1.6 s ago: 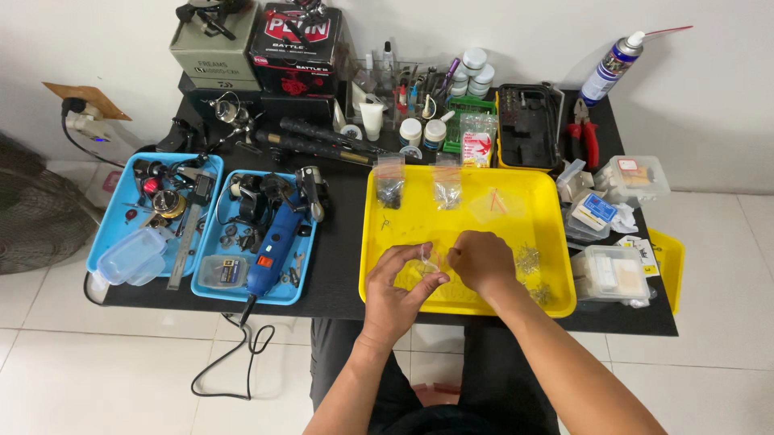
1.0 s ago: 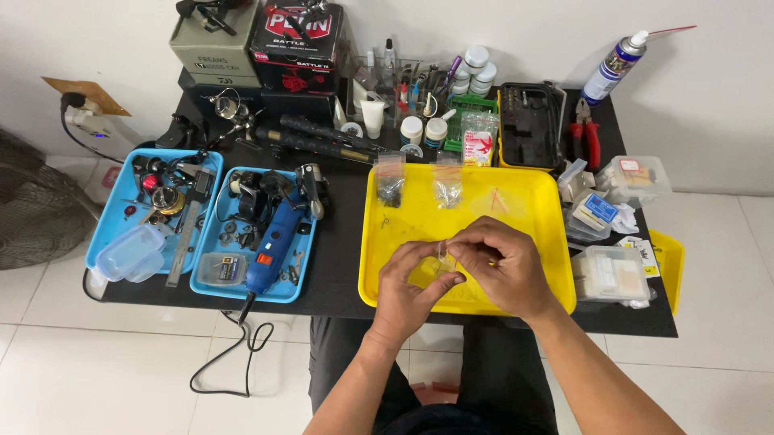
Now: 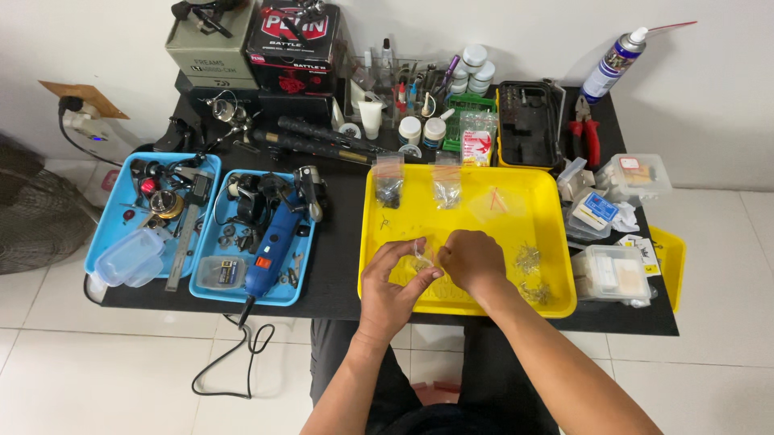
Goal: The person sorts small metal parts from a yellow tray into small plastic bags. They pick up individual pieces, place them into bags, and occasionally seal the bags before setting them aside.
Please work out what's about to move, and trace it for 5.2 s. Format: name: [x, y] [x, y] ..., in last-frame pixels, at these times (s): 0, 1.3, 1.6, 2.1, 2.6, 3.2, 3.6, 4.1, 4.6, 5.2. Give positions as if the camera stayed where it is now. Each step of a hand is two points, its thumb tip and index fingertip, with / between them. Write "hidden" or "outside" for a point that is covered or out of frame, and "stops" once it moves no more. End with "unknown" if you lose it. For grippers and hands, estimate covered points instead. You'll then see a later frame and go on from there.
small clear zip bag of metal hooks: [421, 259] [421, 254] [406, 255] [414, 256] [436, 259] [408, 254] [410, 255] [429, 257] [394, 255] [403, 260]
left hand: [437, 271]/[422, 244] [436, 265]/[422, 237] [422, 266]/[405, 239] [432, 268]/[415, 241] [457, 276]/[440, 245] [422, 264]/[405, 237] [428, 266]/[411, 239] [448, 272]/[430, 243] [411, 265]/[394, 240] [421, 271]/[404, 244]
right hand: [446, 248]/[446, 263] [454, 231]/[451, 230] [440, 249]/[436, 261] [438, 230]/[432, 226] [452, 248]/[445, 248] [430, 249]/[427, 259] [426, 232]/[427, 231] [437, 244]/[432, 246] [430, 248]/[431, 261] [422, 239]/[425, 241]

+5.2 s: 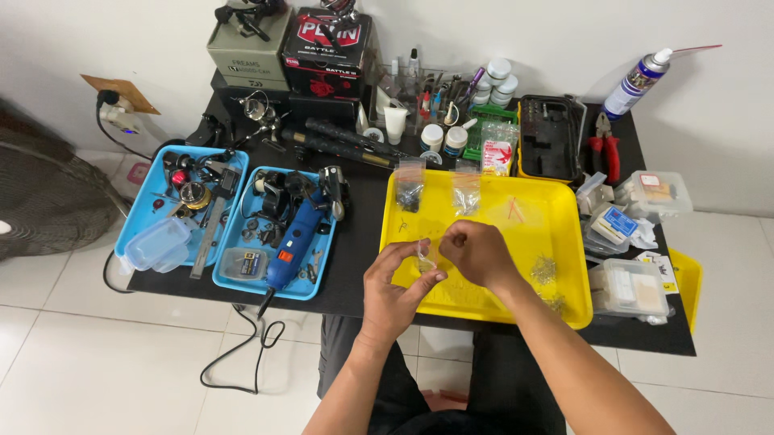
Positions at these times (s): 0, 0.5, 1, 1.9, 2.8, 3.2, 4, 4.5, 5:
small clear zip bag of metal hooks: [424, 260] [445, 257] [420, 250] [427, 256] [414, 251] [426, 256] [460, 262] [475, 270] [487, 287]
left hand: [442, 272]/[426, 244] [462, 271]/[448, 243] [435, 260]/[419, 233] [443, 266]/[427, 238] [430, 260]/[416, 232] [446, 268]/[431, 237] [477, 275]/[461, 244] [475, 267]/[475, 268] [484, 274]/[481, 275]
right hand: [441, 242]/[444, 244] [457, 244]/[450, 244] [451, 240]/[449, 243] [450, 220]/[445, 221] [431, 259]/[429, 261] [421, 267]/[422, 260] [486, 254]/[476, 243] [497, 272]/[486, 255] [497, 283]/[491, 278]

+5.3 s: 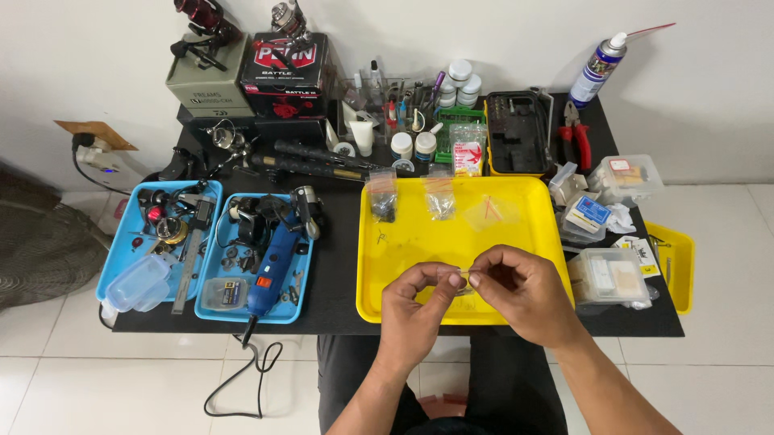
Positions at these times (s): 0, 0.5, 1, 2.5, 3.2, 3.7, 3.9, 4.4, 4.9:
small clear zip bag of metal hooks: [463, 285] [468, 291] [463, 284] [458, 276] [458, 271] [461, 269] [462, 272] [463, 276] [460, 289]
left hand: [458, 277]/[459, 274] [459, 287]/[459, 285] [446, 278]/[444, 280] [447, 271]/[448, 272] [440, 272]/[442, 267] [450, 265]/[452, 262] [456, 270]/[456, 263] [458, 274]/[459, 266] [458, 291]/[456, 286]

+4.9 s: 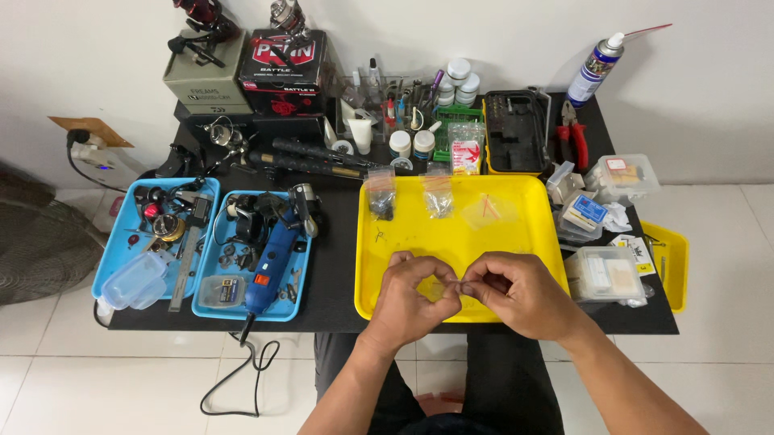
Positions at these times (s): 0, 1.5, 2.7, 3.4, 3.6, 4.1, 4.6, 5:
small clear zip bag of metal hooks: [458, 288] [441, 196] [442, 203] stops
small clear zip bag with red strip: [483, 211] hidden [487, 210] [474, 300] [473, 282] [470, 308] [461, 312] [457, 305]
left hand: [456, 290]/[453, 285] [405, 277]/[400, 264] [413, 277]/[408, 264] [464, 298]/[465, 292] [457, 296]/[443, 289] [473, 333]/[463, 321] [454, 319]/[454, 321] [449, 304]/[442, 309]
right hand: [467, 284]/[466, 291] [448, 190]/[452, 178] [489, 219]/[501, 221] [487, 297]/[481, 292] [481, 293]/[482, 284] [469, 322]/[468, 321] [466, 313]/[464, 313] [459, 304]/[461, 300]

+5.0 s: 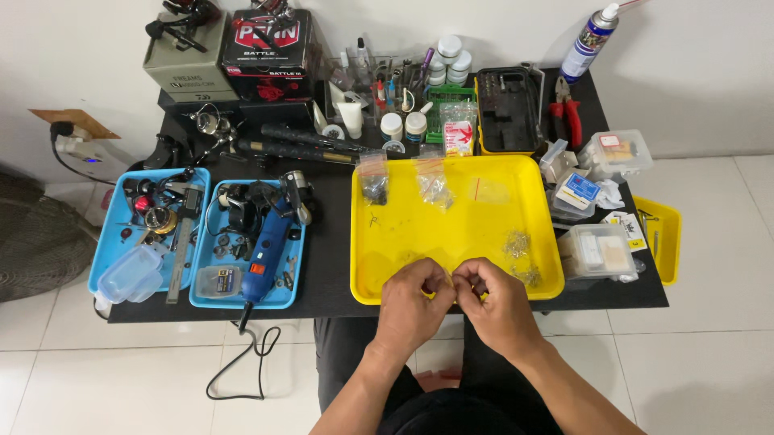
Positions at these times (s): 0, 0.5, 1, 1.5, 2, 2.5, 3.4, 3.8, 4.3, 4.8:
small clear zip bag with red strip: [452, 285] [457, 285] [460, 288] [454, 285] [420, 249] [413, 255] [442, 260] [424, 253] [419, 254] [435, 260]
left hand: [445, 285]/[438, 289] [452, 291]/[445, 295] [457, 293]/[449, 291] [464, 293]/[467, 267] [436, 262]/[428, 232] [429, 267]/[418, 235] [465, 273]/[453, 243] [446, 265]/[431, 232] [437, 265]/[422, 233] [454, 273]/[440, 241]
right hand: [455, 284]/[456, 280] [456, 291]/[455, 277] [460, 285]/[464, 270] [462, 291]/[475, 269] [480, 238]/[476, 232] [467, 261]/[471, 264] [458, 249]/[451, 252] [467, 249]/[467, 249] [454, 262]/[460, 269] [457, 239]/[453, 251]

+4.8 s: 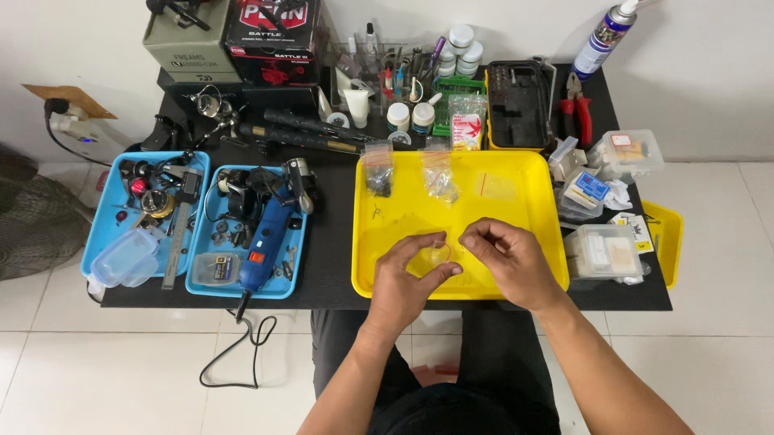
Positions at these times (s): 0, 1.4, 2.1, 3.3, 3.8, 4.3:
small clear zip bag with red strip: [439, 255] [408, 248] [415, 248] [445, 254] [418, 248] [421, 250]
left hand: [457, 269]/[445, 236] [426, 258]/[408, 230] [434, 260]/[418, 229] [461, 267]/[449, 234] [436, 260]/[421, 230] [442, 264]/[426, 233]
right hand: [463, 235]/[458, 247] [448, 275]/[454, 282] [454, 279]/[456, 280] [464, 254]/[455, 251] [449, 254]/[451, 258] [447, 238]/[444, 241]

